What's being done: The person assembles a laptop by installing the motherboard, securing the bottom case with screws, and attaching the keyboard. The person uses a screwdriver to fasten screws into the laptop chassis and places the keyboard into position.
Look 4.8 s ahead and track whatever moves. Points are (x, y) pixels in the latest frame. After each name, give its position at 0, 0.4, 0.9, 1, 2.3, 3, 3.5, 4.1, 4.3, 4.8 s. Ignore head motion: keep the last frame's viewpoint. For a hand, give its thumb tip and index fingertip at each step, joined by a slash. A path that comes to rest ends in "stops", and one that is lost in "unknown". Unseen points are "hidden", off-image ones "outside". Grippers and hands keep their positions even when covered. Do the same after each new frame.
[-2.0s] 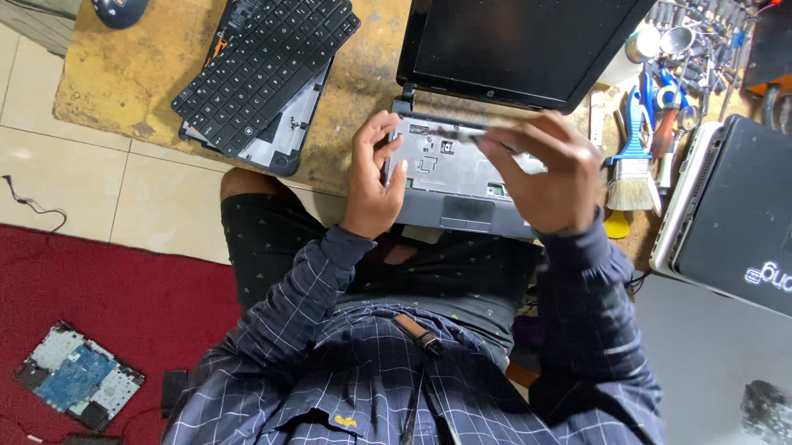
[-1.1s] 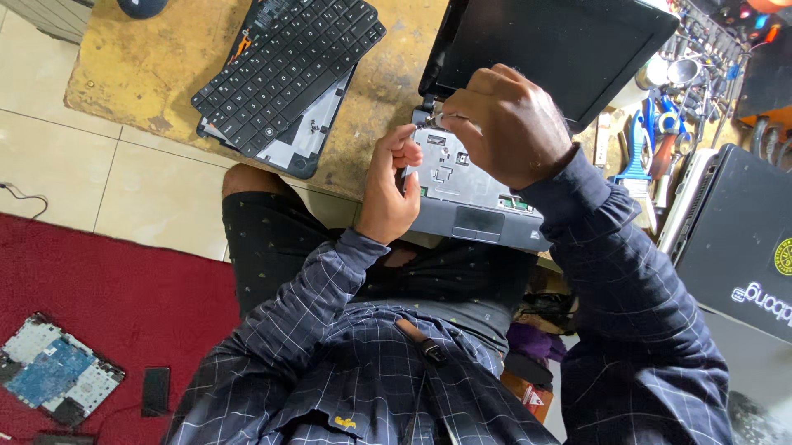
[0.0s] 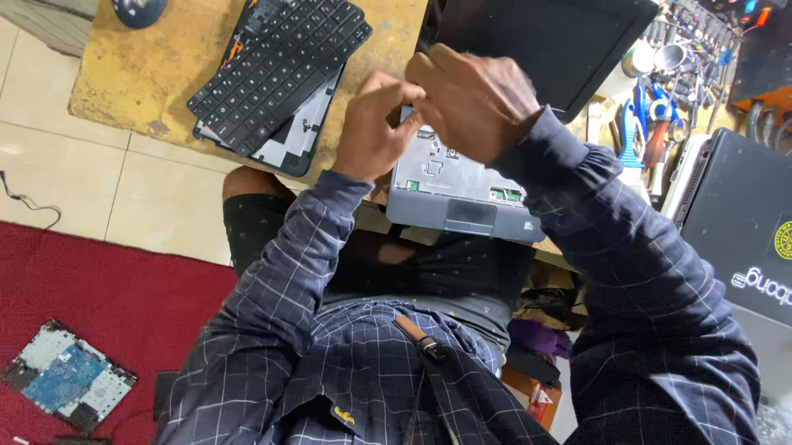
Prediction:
black and silver precision screwdriver: (410, 100) (410, 105) (406, 106) (414, 92) (414, 96) (414, 96) (412, 93) (457, 117) (459, 137) (454, 148)
left hand: (428, 115)/(421, 96) (403, 143)/(398, 113) (406, 147)/(398, 112) (406, 145)/(396, 109) (308, 137)/(312, 139) (305, 129)/(309, 125) (412, 159)/(406, 162) (414, 161)/(409, 154) (414, 159)/(412, 157) (412, 158)/(414, 149)
right hand: (413, 99)/(418, 75) (412, 75)/(417, 72) (411, 81)/(404, 72) (416, 84)/(405, 71) (414, 95)/(415, 76) (415, 97)/(409, 70) (414, 90)/(406, 71) (455, 112)/(457, 111) (467, 135)/(468, 129) (463, 148)/(461, 141)

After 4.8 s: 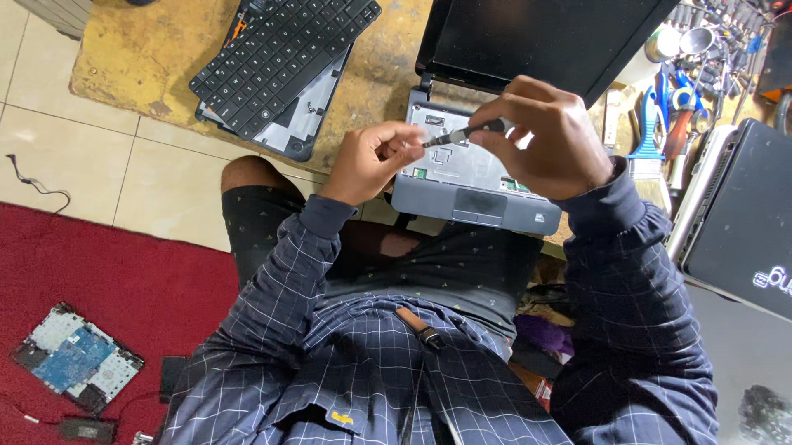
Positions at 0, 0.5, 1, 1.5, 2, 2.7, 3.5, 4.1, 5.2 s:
black and silver precision screwdriver: (463, 135) (421, 167) (409, 169) hidden hidden hidden hidden hidden hidden
left hand: (419, 146)/(421, 136) (392, 121)/(417, 119) (396, 124)/(418, 126) (397, 126)/(419, 124) (389, 125)/(418, 124) (390, 125)/(419, 130) (419, 172)/(417, 153) (309, 123)/(299, 115) (427, 125)/(424, 118)
right hand: (473, 134)/(471, 127) (428, 165)/(432, 162) (422, 171)/(423, 168) (414, 169)/(402, 165) (416, 168)/(408, 161) (403, 163)/(395, 149) (415, 166)/(416, 153) (413, 178)/(398, 154) (412, 164)/(414, 162)

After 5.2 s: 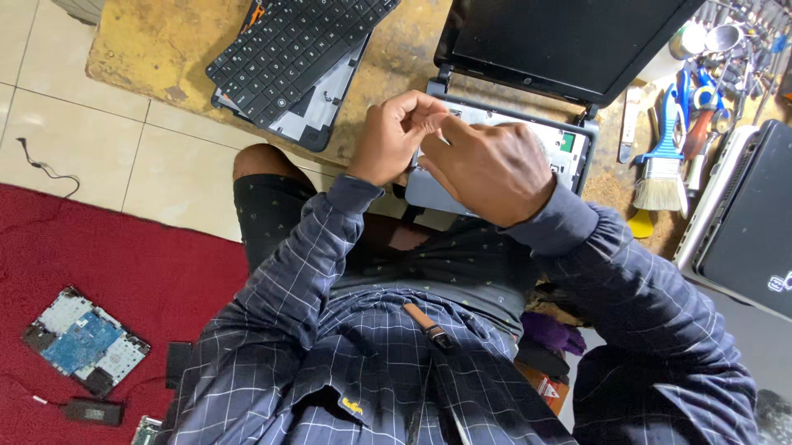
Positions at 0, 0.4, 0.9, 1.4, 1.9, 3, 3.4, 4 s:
black and silver precision screwdriver: hidden (422, 157) (434, 152) (445, 148) (507, 122) (486, 115) (480, 111) (469, 116)
left hand: (446, 116)/(443, 109) (436, 109)/(438, 122) (436, 112)/(437, 124) (443, 116)/(443, 123) (452, 130)/(449, 128) (434, 141)/(468, 101) (435, 137)/(458, 115) (460, 166)/(466, 138)
right hand: (431, 156)/(433, 153) (426, 154)/(419, 143) (436, 157)/(430, 140) (455, 154)/(459, 140) (518, 119)/(523, 117) (489, 110)/(493, 110) (479, 106)/(474, 82) (477, 94)/(476, 81)

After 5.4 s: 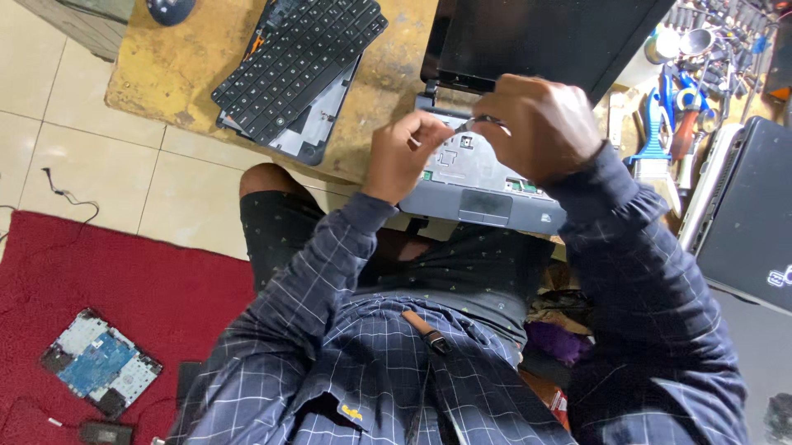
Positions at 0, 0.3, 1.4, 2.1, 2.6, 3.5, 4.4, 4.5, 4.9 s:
black and silver precision screwdriver: (476, 122) (502, 130) (504, 118) (499, 117) (496, 119) (503, 126) (494, 119) stops
left hand: (447, 133)/(441, 136) (452, 136)/(456, 134) (460, 149)/(454, 104) (457, 148)/(458, 116) (458, 149)/(460, 121) (465, 154)/(458, 119) stops
right hand: (473, 121)/(477, 116) (506, 128)/(515, 125) (522, 111)/(518, 111) (516, 112)/(513, 111) (511, 114)/(508, 111) (507, 123)/(510, 122) (507, 113)/(504, 112) (508, 111)/(503, 112) (501, 110)/(502, 110)

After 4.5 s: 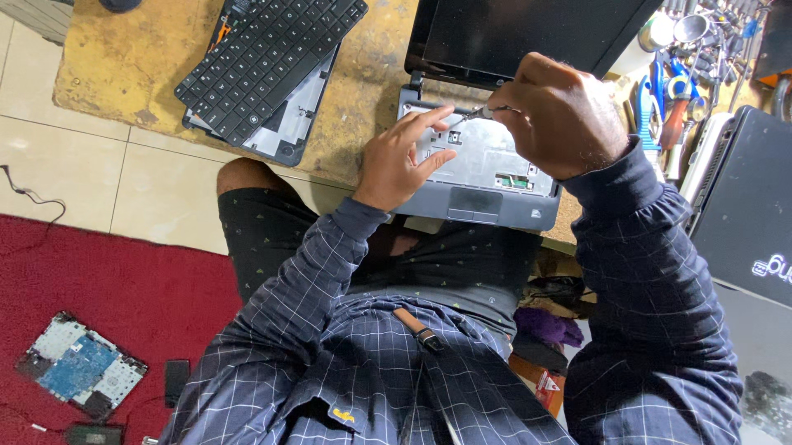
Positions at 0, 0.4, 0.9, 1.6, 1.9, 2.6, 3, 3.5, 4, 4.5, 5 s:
black and silver precision screwdriver: (484, 112) (481, 111) (482, 107) (478, 112) (481, 108) (481, 107) (483, 106) (483, 105) (480, 110) (483, 110) (530, 152)
left hand: (453, 152)/(448, 107) (453, 153)/(449, 109) (453, 152)/(449, 110) (452, 152)/(452, 113) (451, 151)/(451, 113) (448, 149)/(453, 117) (444, 148)/(452, 120) (445, 147)/(453, 119) (439, 151)/(444, 119) (425, 195)/(429, 168) (404, 189)/(405, 176)
right hand: (499, 105)/(494, 106) (491, 104)/(492, 103) (495, 91)/(493, 85) (486, 87)/(481, 73) (483, 83)/(482, 75) (480, 90)/(478, 71) (492, 85)/(481, 72) (483, 93)/(475, 69) (490, 88)/(484, 77) (491, 97)/(496, 90) (547, 156)/(551, 150)

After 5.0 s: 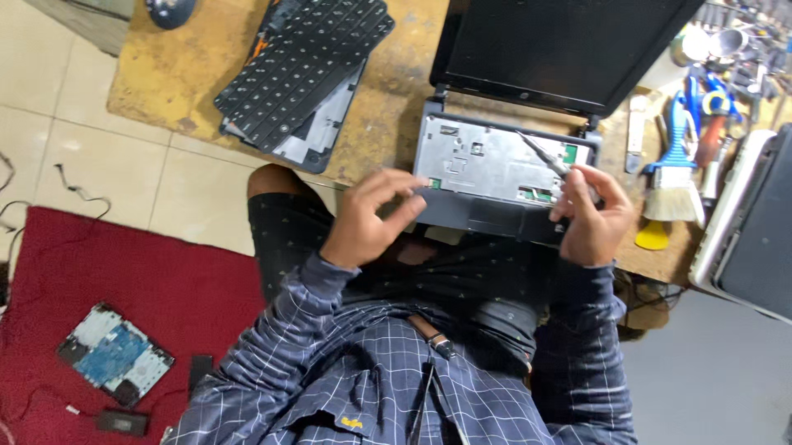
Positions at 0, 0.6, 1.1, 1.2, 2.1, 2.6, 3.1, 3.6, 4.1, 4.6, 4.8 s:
black and silver precision screwdriver: (554, 166) (558, 173) (563, 171) (561, 169) (575, 217) (576, 222) (632, 217) (622, 214) stops
left hand: (423, 198)/(425, 185) (334, 127)/(332, 123) (402, 141)/(405, 148) (448, 159)/(448, 165) (514, 198)/(513, 195) (515, 206)/(513, 206) (521, 205)/(525, 168) (522, 207)/(528, 180) stops
right hand: (572, 170)/(576, 164) (580, 182)/(580, 177) (577, 185)/(585, 175) (574, 185)/(584, 177) (573, 218)/(586, 216) (582, 225)/(589, 222) (631, 217)/(648, 218) (622, 217)/(631, 217) (614, 200)/(629, 192) (617, 205)/(625, 188) (622, 201)/(623, 194)

